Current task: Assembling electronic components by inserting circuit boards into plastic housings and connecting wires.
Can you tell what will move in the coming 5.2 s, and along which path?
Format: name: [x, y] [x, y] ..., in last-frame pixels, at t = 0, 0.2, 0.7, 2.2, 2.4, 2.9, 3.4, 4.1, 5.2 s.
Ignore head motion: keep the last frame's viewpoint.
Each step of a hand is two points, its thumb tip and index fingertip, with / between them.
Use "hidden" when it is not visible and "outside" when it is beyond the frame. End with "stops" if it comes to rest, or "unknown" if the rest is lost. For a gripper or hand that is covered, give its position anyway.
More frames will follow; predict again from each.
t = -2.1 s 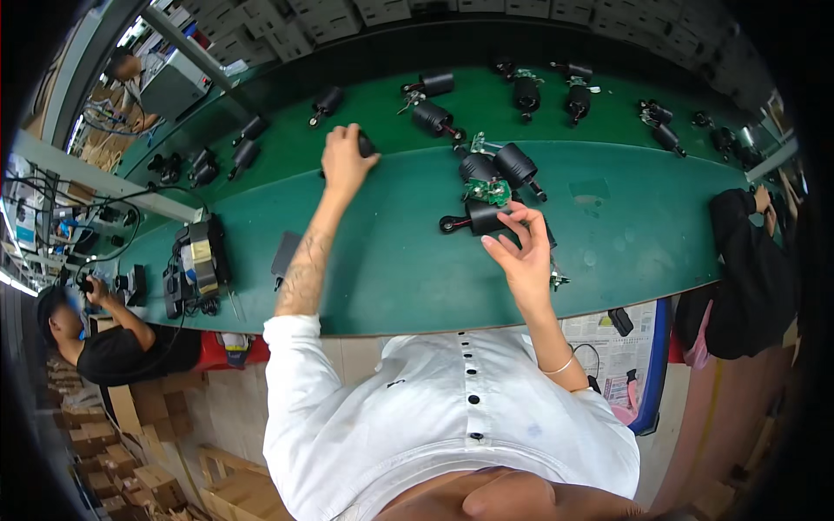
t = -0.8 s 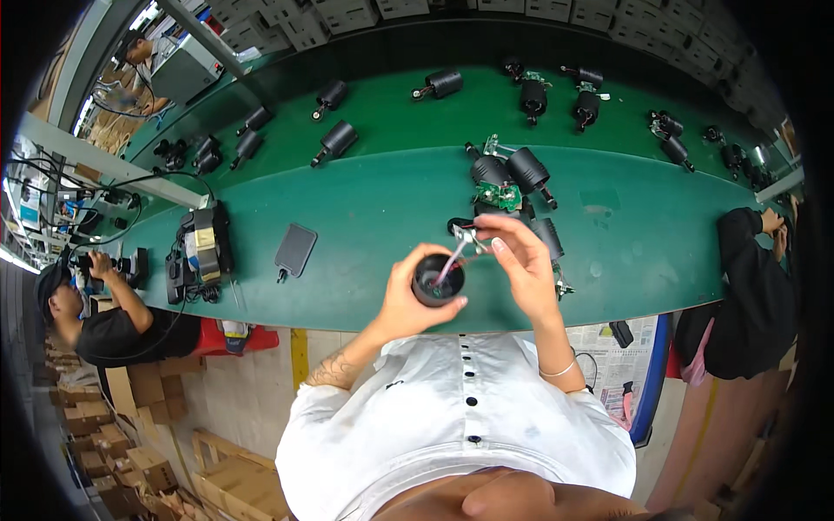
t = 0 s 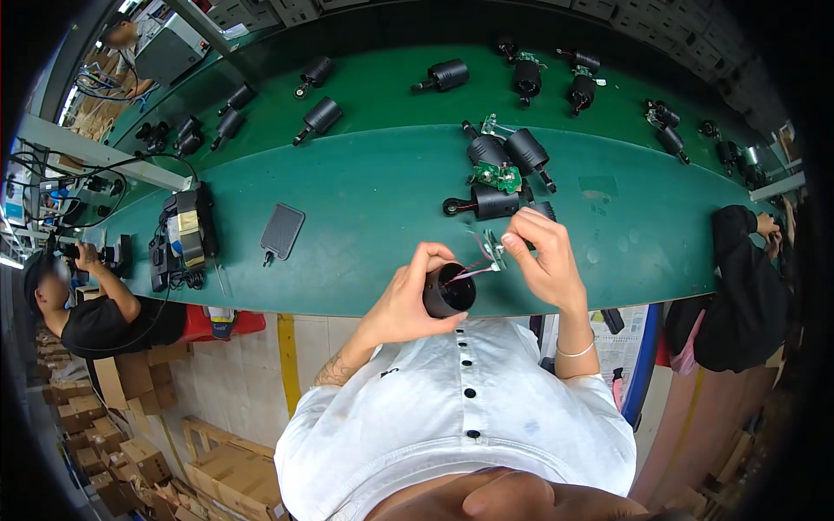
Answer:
black cylindrical housing: [450, 290] [458, 306] [452, 306] [437, 289] [451, 291] [458, 284] [455, 277] [442, 283] [430, 285]
green wired circuit board: [494, 250] [494, 257] [486, 253] [484, 255] [487, 250] [482, 257] [462, 271] [443, 277] [431, 279]
left hand: [460, 315]/[455, 262] [461, 326]/[466, 273] [469, 334]/[481, 276] [452, 328]/[472, 263] [451, 324]/[465, 261] [482, 313]/[470, 251] [476, 287]/[471, 242] [457, 281]/[456, 250] [446, 292]/[445, 259]
right hand: [501, 237]/[513, 245] [493, 235]/[519, 248] [482, 241]/[482, 243] [475, 263]/[491, 253] [480, 256]/[496, 250] [470, 272]/[485, 268] [450, 293]/[462, 283] [442, 296]/[440, 293] [435, 291]/[427, 290]

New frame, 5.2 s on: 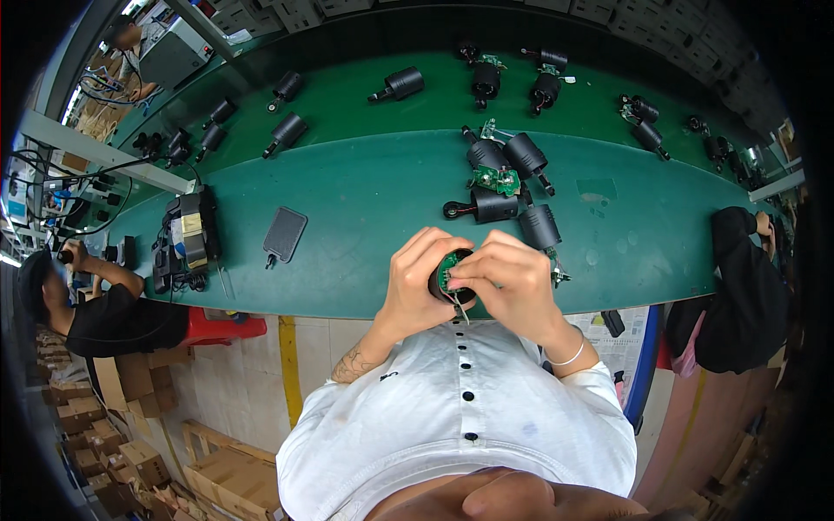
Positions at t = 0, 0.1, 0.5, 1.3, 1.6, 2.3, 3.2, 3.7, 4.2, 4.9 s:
black cylindrical housing: [452, 277] [453, 276] [450, 277] [435, 256] [446, 255] [443, 274] [435, 266] [431, 265] stops
green wired circuit board: [450, 274] [450, 271] [448, 276] [434, 254] [444, 253] [442, 269] [443, 261] [432, 262] stops
left hand: [470, 282]/[470, 249] [469, 283]/[471, 243] [478, 287]/[434, 210] [464, 269]/[415, 203] [468, 265]/[431, 209] [471, 271]/[449, 235] [454, 256]/[438, 237] [455, 259]/[434, 234] [451, 255]/[428, 228] [436, 274]/[438, 233]
right hand: [462, 280]/[456, 278] [458, 284]/[454, 280] [447, 291]/[445, 254] [449, 290]/[449, 251] [455, 277]/[468, 262] [445, 276]/[450, 267] [433, 274]/[445, 232] [426, 276]/[445, 219] [440, 265]/[480, 209] [429, 280]/[458, 232]

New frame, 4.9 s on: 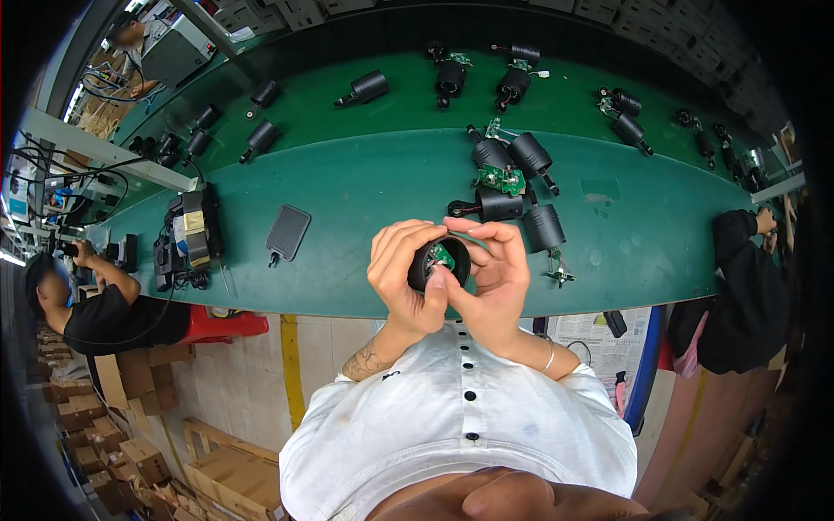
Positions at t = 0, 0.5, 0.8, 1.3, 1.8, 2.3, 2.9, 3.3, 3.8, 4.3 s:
black cylindrical housing: [439, 264] [419, 278] [419, 289] [434, 285] [437, 284] [436, 253] [359, 102] stops
green wired circuit board: [440, 260] [422, 276] [422, 286] [436, 281] [438, 279] [436, 250] hidden hidden hidden hidden
black cylindrical housing: [450, 79] [450, 79] [450, 79] [450, 79] [450, 79] [450, 79] [450, 79] [525, 73] [580, 113] [707, 206]
green wired circuit board: [459, 60] [459, 60] [459, 60] [459, 60] [459, 60] [459, 60] [459, 60] [489, 78] [521, 100] [548, 121]
black cylindrical housing: [513, 86] [513, 86] [513, 86] [513, 86] [513, 86] [513, 86] [513, 86] [513, 86] [541, 82] [508, 117]
black cylindrical housing: [491, 155] [491, 155] [491, 155] [491, 155] [491, 155] [491, 155] [491, 155] [491, 155] [491, 155] [512, 153]
black cylindrical housing: [530, 154] [530, 154] [530, 154] [530, 154] [530, 154] [530, 154] [530, 154] [530, 154] [530, 154] [553, 152]
black cylindrical housing: [499, 204] [499, 204] [499, 204] [499, 204] [499, 204] [499, 204] [499, 204] [499, 204] [499, 204] [524, 202]
left hand: [447, 275]/[448, 234] [417, 281]/[428, 241] [416, 296]/[431, 250] [432, 290]/[446, 246] [432, 287]/[451, 248] [425, 246]/[443, 216] [421, 82]/[402, 85] [475, 86]/[460, 82] [504, 103]/[495, 97] [453, 170]/[455, 137]
right hand: [439, 280]/[468, 233] [433, 313]/[460, 266] [446, 311]/[467, 258] [442, 294]/[436, 230] unknown

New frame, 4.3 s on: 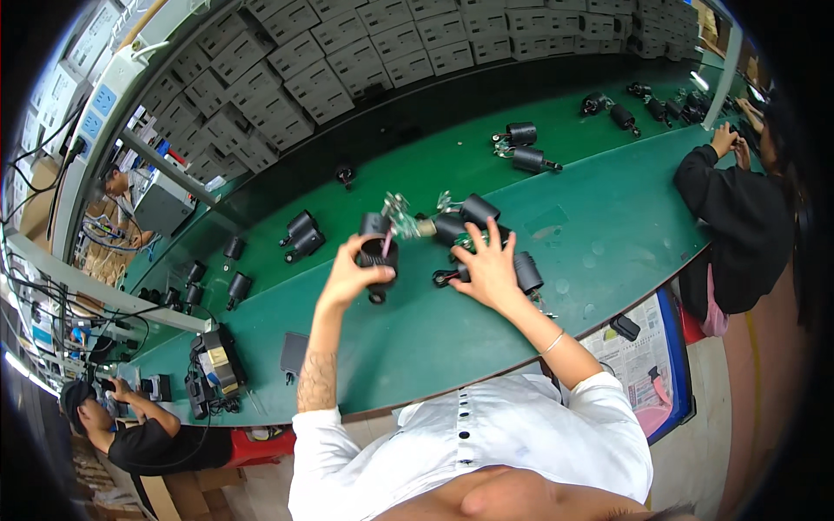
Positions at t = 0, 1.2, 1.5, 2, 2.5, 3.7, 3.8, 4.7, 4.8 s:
black cylindrical housing: [378, 259] [405, 344] [373, 376] [356, 384] [327, 378] [367, 375] [367, 374] [393, 402] [393, 397]
green wired circuit board: [399, 216] [431, 292] [399, 327] [381, 329] [346, 324] [398, 324] [393, 319] [394, 351] [390, 347]
black cylindrical housing: [375, 227] [468, 290] stops
black cylindrical housing: [528, 159] [528, 159] [506, 163] [509, 152] [553, 197] [412, 266] stops
black cylindrical housing: [450, 229] [482, 218] [494, 213] stops
black cylindrical housing: [480, 212] hidden hidden [549, 213] stops
black cylindrical housing: [469, 270] [518, 250] stops
black cylindrical housing: [525, 272] [557, 266] [541, 281] stops
left hand: [388, 272]/[385, 244] [449, 354]/[436, 311] [420, 385]/[404, 345] [411, 388]/[391, 345] [398, 376]/[368, 341] [420, 389]/[394, 347] [417, 390]/[393, 345] [418, 425]/[418, 376] [420, 421]/[419, 372]
right hand: [457, 280]/[457, 246] [494, 170]/[488, 155] [518, 175]/[509, 152] [519, 159]/[518, 140] [549, 189]/[563, 164] [421, 311]/[419, 303] [424, 305]/[420, 289] [427, 344]/[421, 337] [423, 345]/[420, 334]

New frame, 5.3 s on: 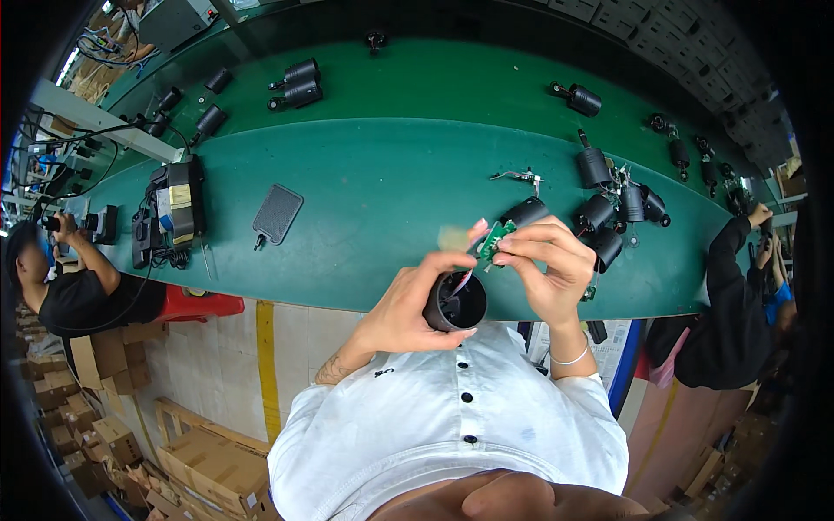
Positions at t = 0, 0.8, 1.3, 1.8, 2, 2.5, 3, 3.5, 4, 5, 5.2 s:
black cylindrical housing: [456, 302] [456, 276] [466, 280] [463, 298] [460, 299] [455, 291] [450, 292] [453, 287] [462, 296] [462, 309] [461, 308]
green wired circuit board: [495, 241] [487, 317] [498, 277] [469, 295] [464, 296] [460, 287] [467, 298] [496, 317] [482, 289] [467, 310] [467, 309]
left hand: [474, 323]/[479, 263] [477, 294]/[477, 242] [486, 303]/[491, 251] [485, 310]/[495, 262] [482, 311]/[493, 267] [472, 307]/[485, 262] [464, 311]/[482, 266] [467, 303]/[479, 258] [478, 305]/[494, 263] [477, 323]/[496, 281] [475, 327]/[495, 282]
right hand: [495, 260]/[500, 248] [499, 323]/[502, 326] [510, 293]/[507, 290] [485, 311]/[471, 312] [480, 313]/[468, 314] [477, 304]/[467, 303] [483, 306]/[478, 305] [508, 328]/[505, 329] [496, 304]/[487, 302] [485, 321]/[471, 327] [486, 320]/[474, 323]

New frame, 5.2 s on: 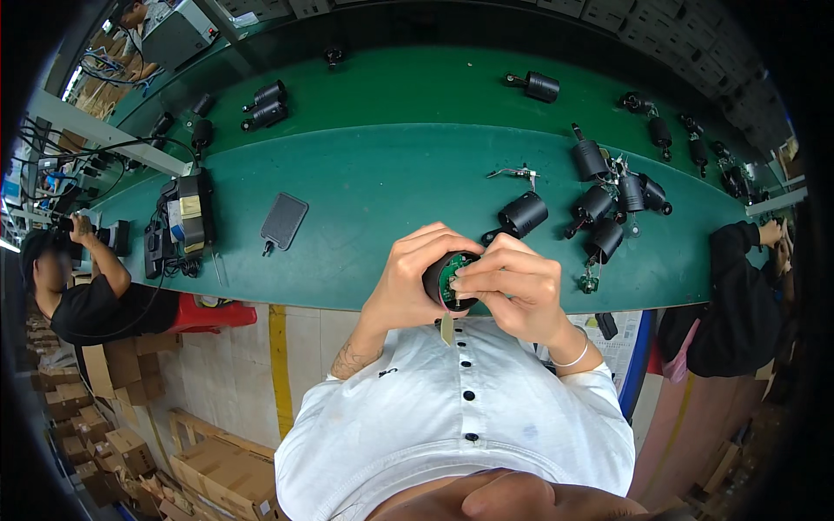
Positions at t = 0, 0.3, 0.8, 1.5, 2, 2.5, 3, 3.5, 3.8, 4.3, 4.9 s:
black cylindrical housing: [451, 280] [453, 276] [457, 285] [460, 289] [471, 283] [476, 284] [482, 284] [490, 284] [499, 281] [507, 282] [521, 274]
green wired circuit board: [453, 279] [463, 275] [462, 285] [465, 288] [473, 280] [477, 280] [484, 285] [493, 283] [501, 280] [511, 281] [519, 274]
left hand: [466, 298]/[478, 254] [469, 293]/[479, 248] [473, 295]/[485, 253] [483, 301]/[492, 257] [491, 301]/[498, 257] [492, 303]/[501, 258] [501, 301]/[477, 204] [504, 300]/[488, 204] [509, 297]/[496, 205] [525, 300]/[499, 204] [537, 275]/[509, 202]
right hand: [473, 288]/[460, 290] [480, 286]/[469, 289] [483, 290]/[472, 294] [486, 300]/[473, 299] [487, 292]/[474, 295] [488, 290]/[482, 290] [484, 287]/[485, 253] [489, 295]/[483, 256] [499, 294]/[491, 257] [510, 299]/[499, 251] [532, 305]/[542, 271]

